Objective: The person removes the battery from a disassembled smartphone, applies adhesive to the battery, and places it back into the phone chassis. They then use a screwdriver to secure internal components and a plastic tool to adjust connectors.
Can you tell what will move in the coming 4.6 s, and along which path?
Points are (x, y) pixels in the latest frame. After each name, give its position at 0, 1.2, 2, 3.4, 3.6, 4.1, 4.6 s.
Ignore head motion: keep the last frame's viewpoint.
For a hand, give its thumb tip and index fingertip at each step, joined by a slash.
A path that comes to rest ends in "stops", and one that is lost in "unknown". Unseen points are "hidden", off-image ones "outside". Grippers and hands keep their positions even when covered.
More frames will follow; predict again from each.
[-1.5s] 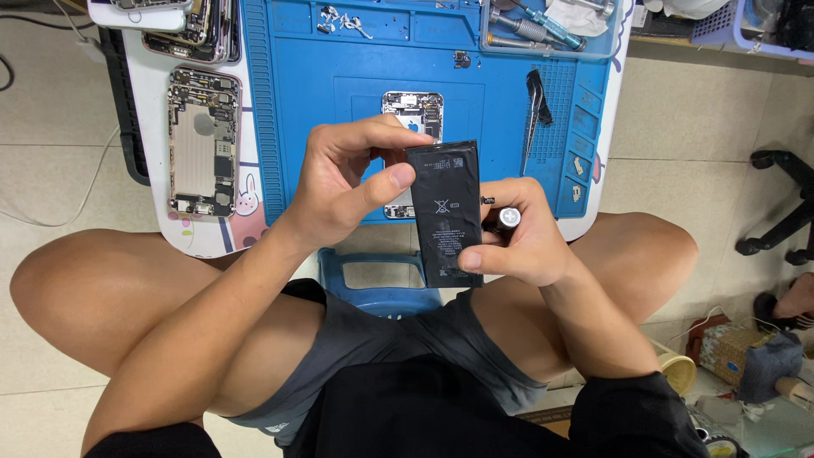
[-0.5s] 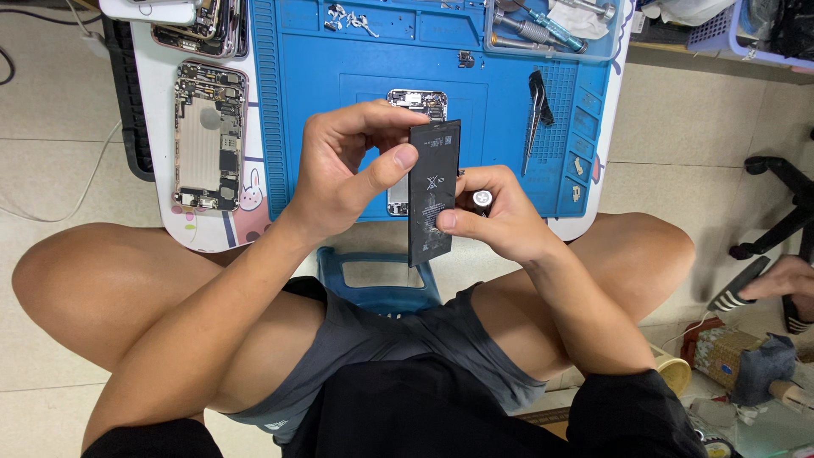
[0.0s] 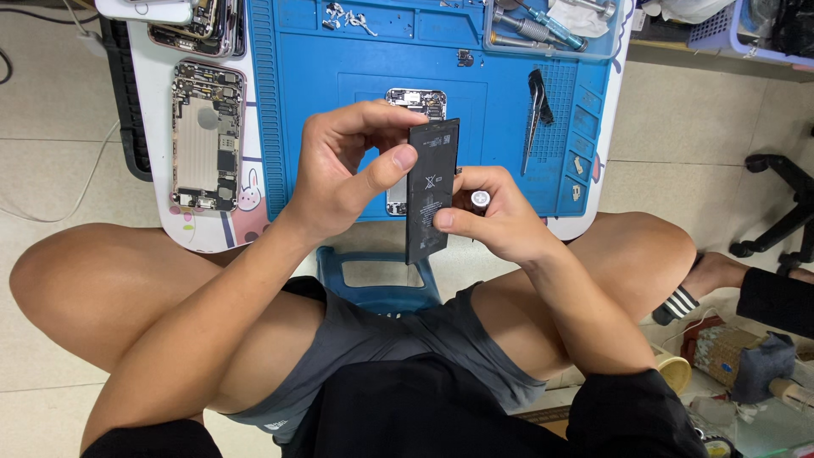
black phone battery: (431, 190) (430, 181) (523, 41) outside outside outside outside
grey precision screwdriver: (478, 201) (481, 194) (540, 142) (697, 186) (743, 219) (784, 335) (769, 316)
left hand: (418, 153)/(424, 121) (412, 142)/(419, 113) (365, 77)/(397, 86) (398, 95)/(422, 97) (396, 96)/(423, 96) (412, 106)/(434, 105) (406, 110)/(427, 104)
right hand: (427, 216)/(436, 215) (427, 211)/(436, 207) (536, 67)/(519, 74) outside outside outside outside

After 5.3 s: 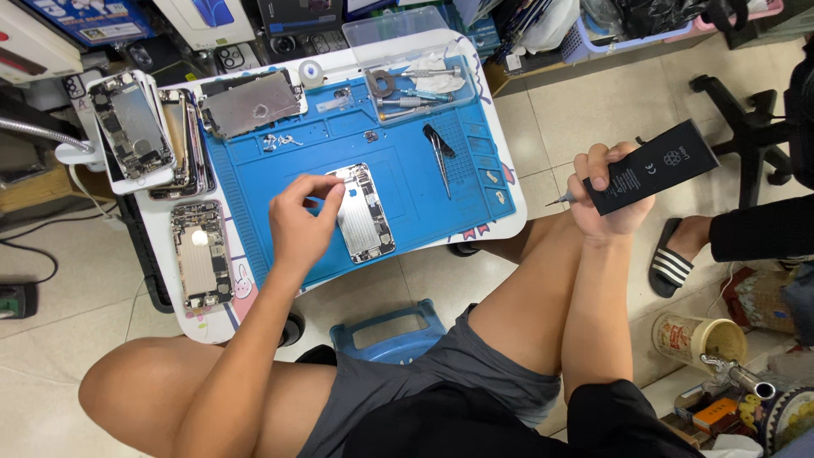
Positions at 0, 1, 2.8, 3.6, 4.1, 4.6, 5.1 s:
black phone battery: (651, 168) (578, 148) (392, 35) hidden hidden hidden (390, 33)
grey precision screwdriver: (570, 197) (527, 197) hidden (430, 260) (390, 265) (376, 219) (365, 193)
left hand: (343, 190)/(344, 184) (367, 226)/(345, 185) (370, 229)/(350, 186) (424, 274)/(429, 263) (375, 278)/(383, 261) (365, 235)/(369, 218) (357, 207)/(357, 194)
right hand: (644, 172)/(616, 162) (578, 148)/(556, 151) unknown

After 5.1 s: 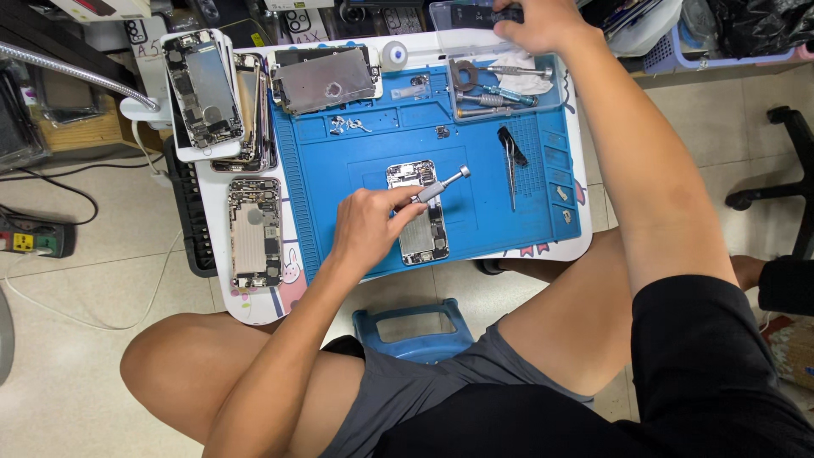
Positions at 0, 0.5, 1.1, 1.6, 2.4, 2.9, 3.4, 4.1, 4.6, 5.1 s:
grey precision screwdriver: (432, 191) (446, 195) (500, 203) (478, 168) (441, 152) (434, 155) (433, 157) (425, 159) (416, 165) (436, 163)
left hand: (422, 205)/(423, 191) (439, 211)/(445, 191) (428, 248)/(414, 214) (439, 218)/(416, 180) (436, 209)/(418, 179) (434, 210)/(419, 177) (435, 211)/(420, 178) (430, 207)/(415, 177) (431, 208)/(414, 191) (434, 210)/(419, 179)
right hand: (498, 29)/(498, 9) (484, 164)/(470, 128) (509, 189)/(503, 193) (469, 175)/(484, 147) (432, 160)/(454, 133) (425, 161)/(444, 138) (423, 163)/(440, 144) (413, 160)/(427, 151) (409, 164)/(410, 160) (427, 167)/(444, 155)

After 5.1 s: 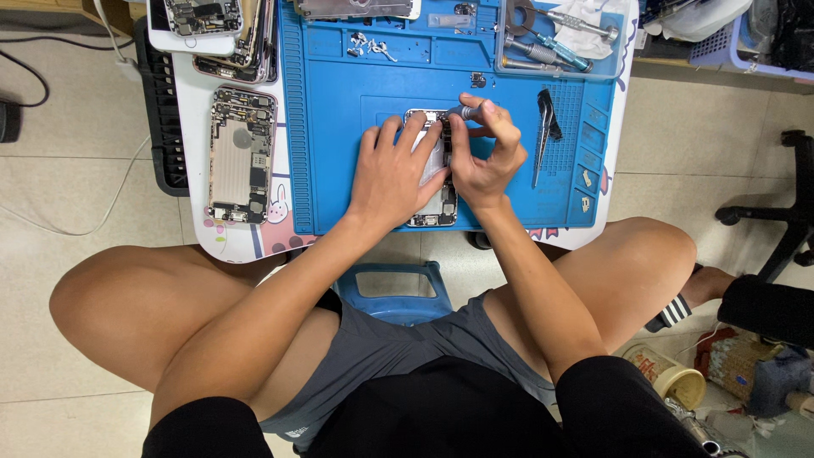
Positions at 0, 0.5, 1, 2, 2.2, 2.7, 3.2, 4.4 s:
right hand: (453, 117)/(480, 106) (462, 106)/(491, 88) (459, 107)/(473, 102) (466, 103)/(478, 90) (467, 99)/(475, 96) (461, 106)/(471, 97) (465, 100)/(471, 94) (449, 114)/(483, 91)

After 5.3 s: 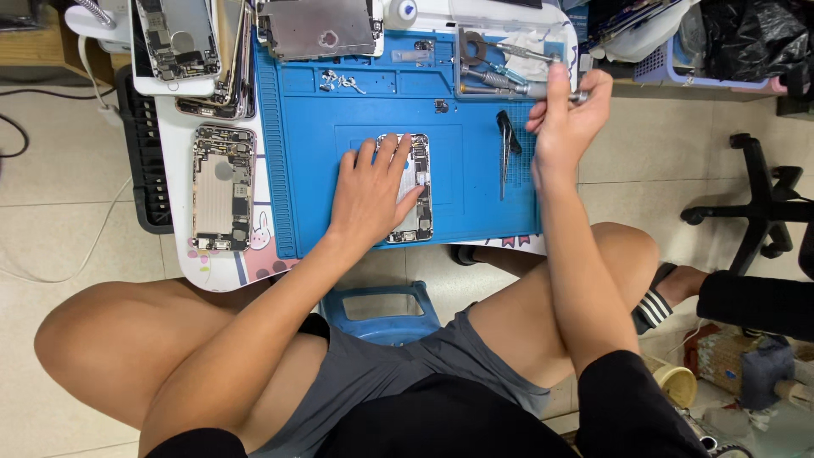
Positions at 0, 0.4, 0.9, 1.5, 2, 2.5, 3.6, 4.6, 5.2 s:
grey precision screwdriver: (547, 93) (561, 65) (527, 62) (519, 64) stops
metal tweezers: (504, 163) (504, 163) (504, 163) (504, 162) (490, 170) (498, 153) (510, 153) (481, 177) (481, 169)
left hand: (424, 188)/(406, 136) (424, 189)/(406, 138) (422, 191)/(407, 142) (420, 188)/(408, 150) stops
right hand: (558, 68)/(575, 88) (552, 60)/(570, 66) (522, 60)/(518, 53) (505, 148)/(517, 121) (491, 163)/(485, 153) (483, 151)/(489, 152) (486, 157)/(489, 160) (470, 179)/(471, 175) (469, 180)/(471, 178)

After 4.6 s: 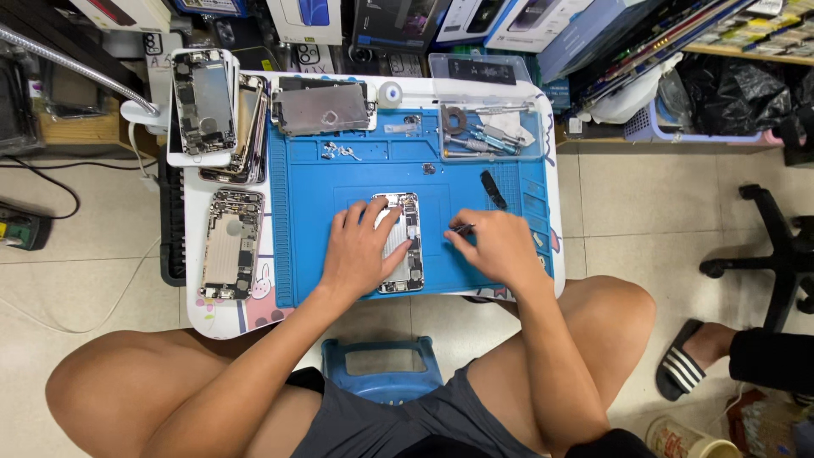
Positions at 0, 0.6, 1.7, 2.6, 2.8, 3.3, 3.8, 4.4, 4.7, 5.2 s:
metal tweezers: (463, 229) (463, 222) (451, 209) (435, 203) stops
right hand: (452, 231)/(454, 227) (453, 232)/(455, 230) (422, 197)/(428, 202) (412, 195)/(417, 199) stops

